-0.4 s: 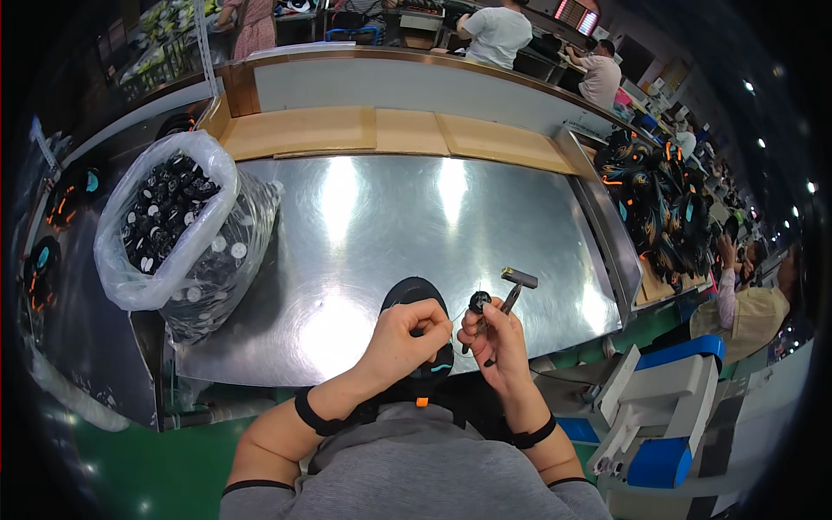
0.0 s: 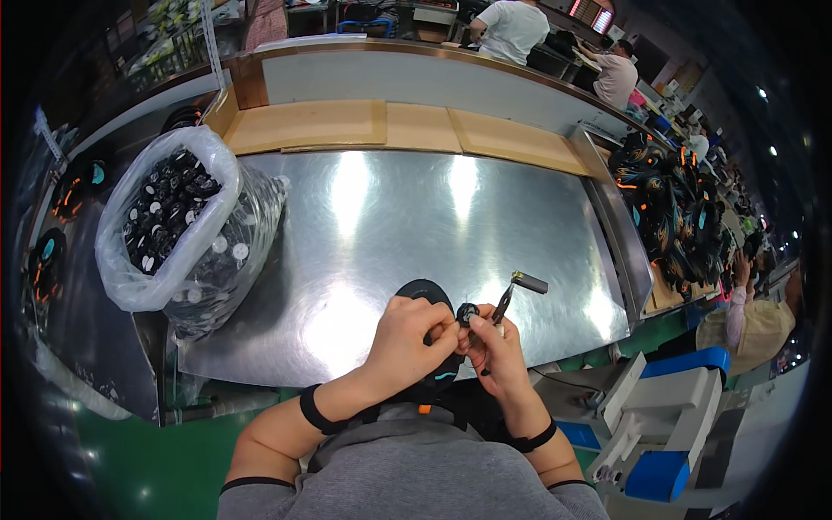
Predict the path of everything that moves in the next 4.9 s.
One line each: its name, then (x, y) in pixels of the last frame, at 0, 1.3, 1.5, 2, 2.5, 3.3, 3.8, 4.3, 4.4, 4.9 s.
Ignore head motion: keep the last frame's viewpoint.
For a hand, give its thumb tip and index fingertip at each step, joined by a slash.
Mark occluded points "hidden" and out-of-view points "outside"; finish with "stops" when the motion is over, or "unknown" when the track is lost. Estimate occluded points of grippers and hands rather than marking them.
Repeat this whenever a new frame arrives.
black shoe with teal and orange trim: (426, 335) (426, 335) (426, 335) (426, 335) (453, 333) (449, 346) (444, 347) (432, 337) (450, 325) (422, 315)
small cutting pliers: (498, 316) (534, 319) (533, 313) (514, 321) (519, 317) (507, 342) (500, 332) (530, 308) (529, 310) (526, 318)
left hand: (450, 321)/(445, 323) (413, 284)/(422, 281) (440, 314)/(441, 305) (423, 324)/(428, 319) (459, 329)/(463, 327) (460, 340)/(458, 344) (468, 336)/(459, 345) (437, 303)/(441, 316) (440, 298)/(448, 306) (454, 324)/(455, 320)
right hand: (477, 319)/(472, 315) (497, 289)/(480, 296) (485, 292)/(474, 292) (453, 320)/(448, 317) (473, 332)/(475, 329) (474, 369)/(471, 339) (485, 351)/(488, 328) (484, 324)/(491, 313) (452, 338)/(458, 324) (517, 317)/(522, 302)

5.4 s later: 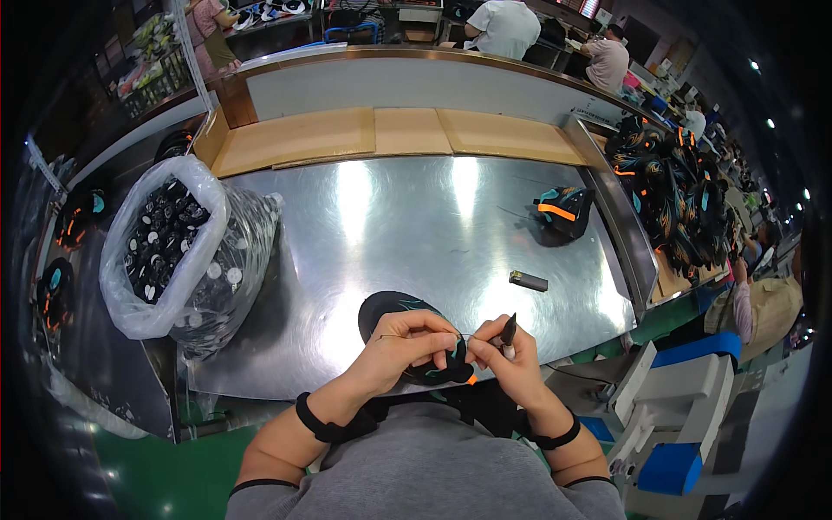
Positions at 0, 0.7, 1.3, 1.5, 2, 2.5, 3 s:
black shoe with teal and orange trim: (413, 337) (420, 343) (425, 358) (393, 344) (392, 343) (407, 350) (407, 350)
small cutting pliers: (508, 338) (486, 346) (502, 332) (492, 321) (500, 306) stops
dark lighter with yellow tip: (528, 281) (528, 281) (528, 281) (528, 281) (518, 269) (479, 327) (486, 332)
left hand: (450, 340)/(457, 337) (455, 346)/(450, 344) (436, 333)/(434, 348) (438, 361)/(439, 352) (419, 378)/(416, 335) (436, 344)/(446, 334) (449, 351)/(450, 333)
right hand: (477, 344)/(478, 342) (479, 365)/(474, 327) (498, 337)/(501, 332) (484, 333)/(489, 320) (523, 279)/(518, 261) (465, 334)/(456, 309) (489, 313)/(472, 304)

